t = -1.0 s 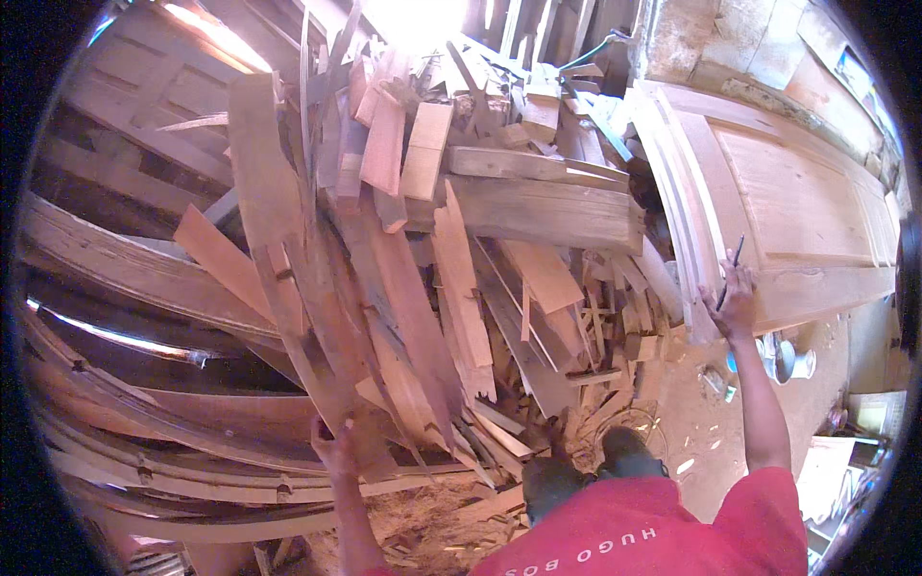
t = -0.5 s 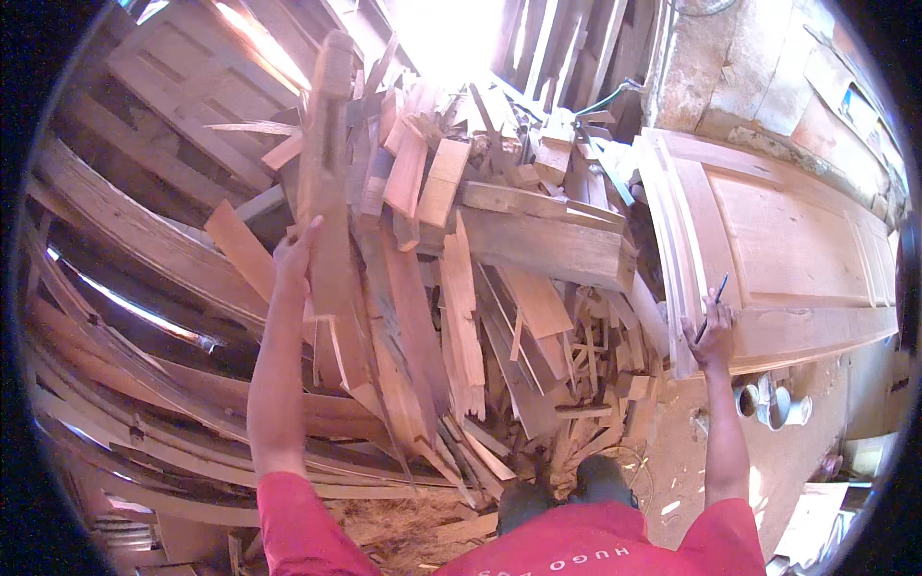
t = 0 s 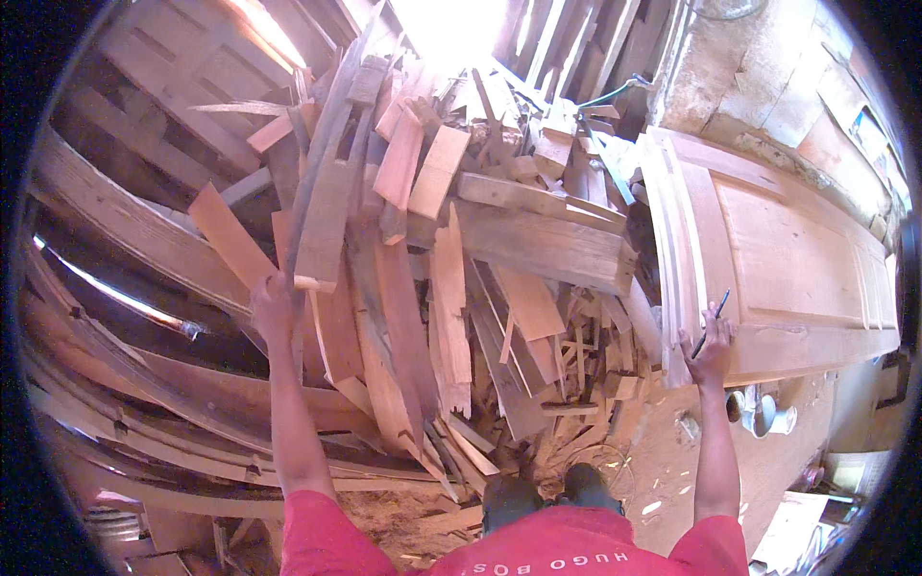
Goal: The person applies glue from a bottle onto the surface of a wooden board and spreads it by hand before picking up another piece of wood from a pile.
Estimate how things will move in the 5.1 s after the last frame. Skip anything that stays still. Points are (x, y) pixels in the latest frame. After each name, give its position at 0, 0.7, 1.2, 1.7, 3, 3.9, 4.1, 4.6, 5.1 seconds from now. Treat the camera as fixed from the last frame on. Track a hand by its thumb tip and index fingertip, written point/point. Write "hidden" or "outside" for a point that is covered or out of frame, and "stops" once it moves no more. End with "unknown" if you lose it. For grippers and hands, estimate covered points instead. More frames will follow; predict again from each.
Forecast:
dark pen: (710, 324) (713, 325) (721, 313) (726, 316) (726, 313) (725, 309) (720, 308) (720, 310) (717, 317)
long narrow grey plank: (303, 223) (379, 350) (413, 401) stops
wide reddish plank: hidden (317, 263) (317, 263) (330, 240) (374, 365) (393, 418) (402, 454) (370, 442) (273, 302)
left hand: (287, 272)/(272, 269) (378, 314)/(377, 295) (365, 296)/(356, 286) (342, 341)/(323, 341) (408, 469)/(390, 469) (414, 504)/(417, 509) (447, 538)/(448, 535) (431, 552)/(427, 550) (266, 348)/(267, 352)
right hand: (688, 334)/(711, 312) (686, 334)/(710, 312) (699, 326)/(719, 304) (702, 325)/(720, 302) (703, 322)/(721, 299) (702, 316)/(719, 294) (698, 317)/(716, 295) (699, 315)/(715, 295) (694, 326)/(715, 302)

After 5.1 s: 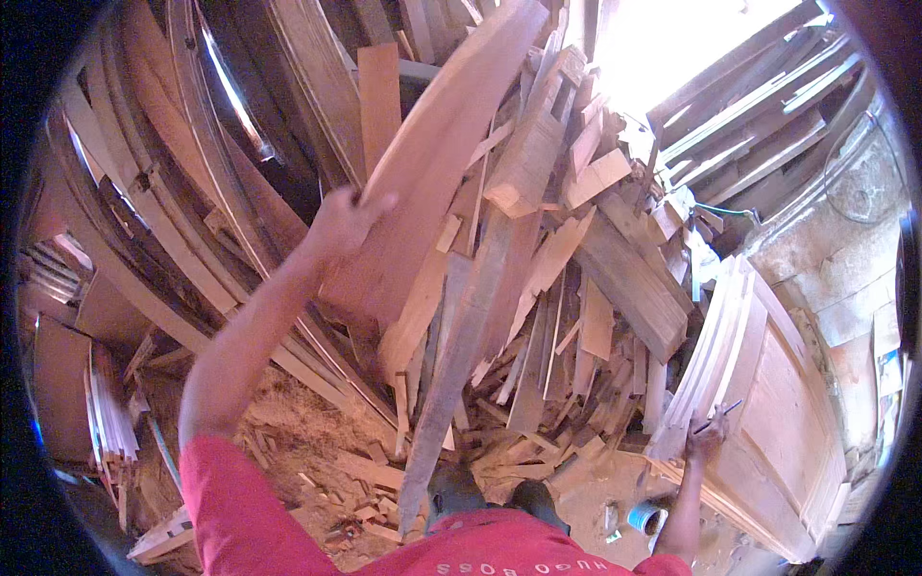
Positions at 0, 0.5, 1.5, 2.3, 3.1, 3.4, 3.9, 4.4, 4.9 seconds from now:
dark pen: (717, 418) (717, 420) (722, 430) (719, 430) (721, 422) (723, 415) (707, 407) (617, 503) (543, 555)
wide reddish plank: (425, 170) (555, 174) (541, 200) stops
short reddish wooden batten: hidden hidden (478, 133) (478, 131) (390, 220) (304, 386) outside outside outside
left hand: (394, 202)/(376, 208) (542, 185)/(517, 188) (479, 177)/(465, 178) (475, 165)/(472, 173) (345, 261)/(357, 261) (298, 403)/(312, 393) outside outside outside
right hand: (698, 415)/(722, 406) (697, 417)/(720, 409) (700, 425)/(725, 414) (700, 427)/(724, 415) (701, 417)/(724, 408) (701, 407)/(724, 399) (696, 400)/(714, 380) (686, 406)/(696, 389) (539, 557)/(552, 551)

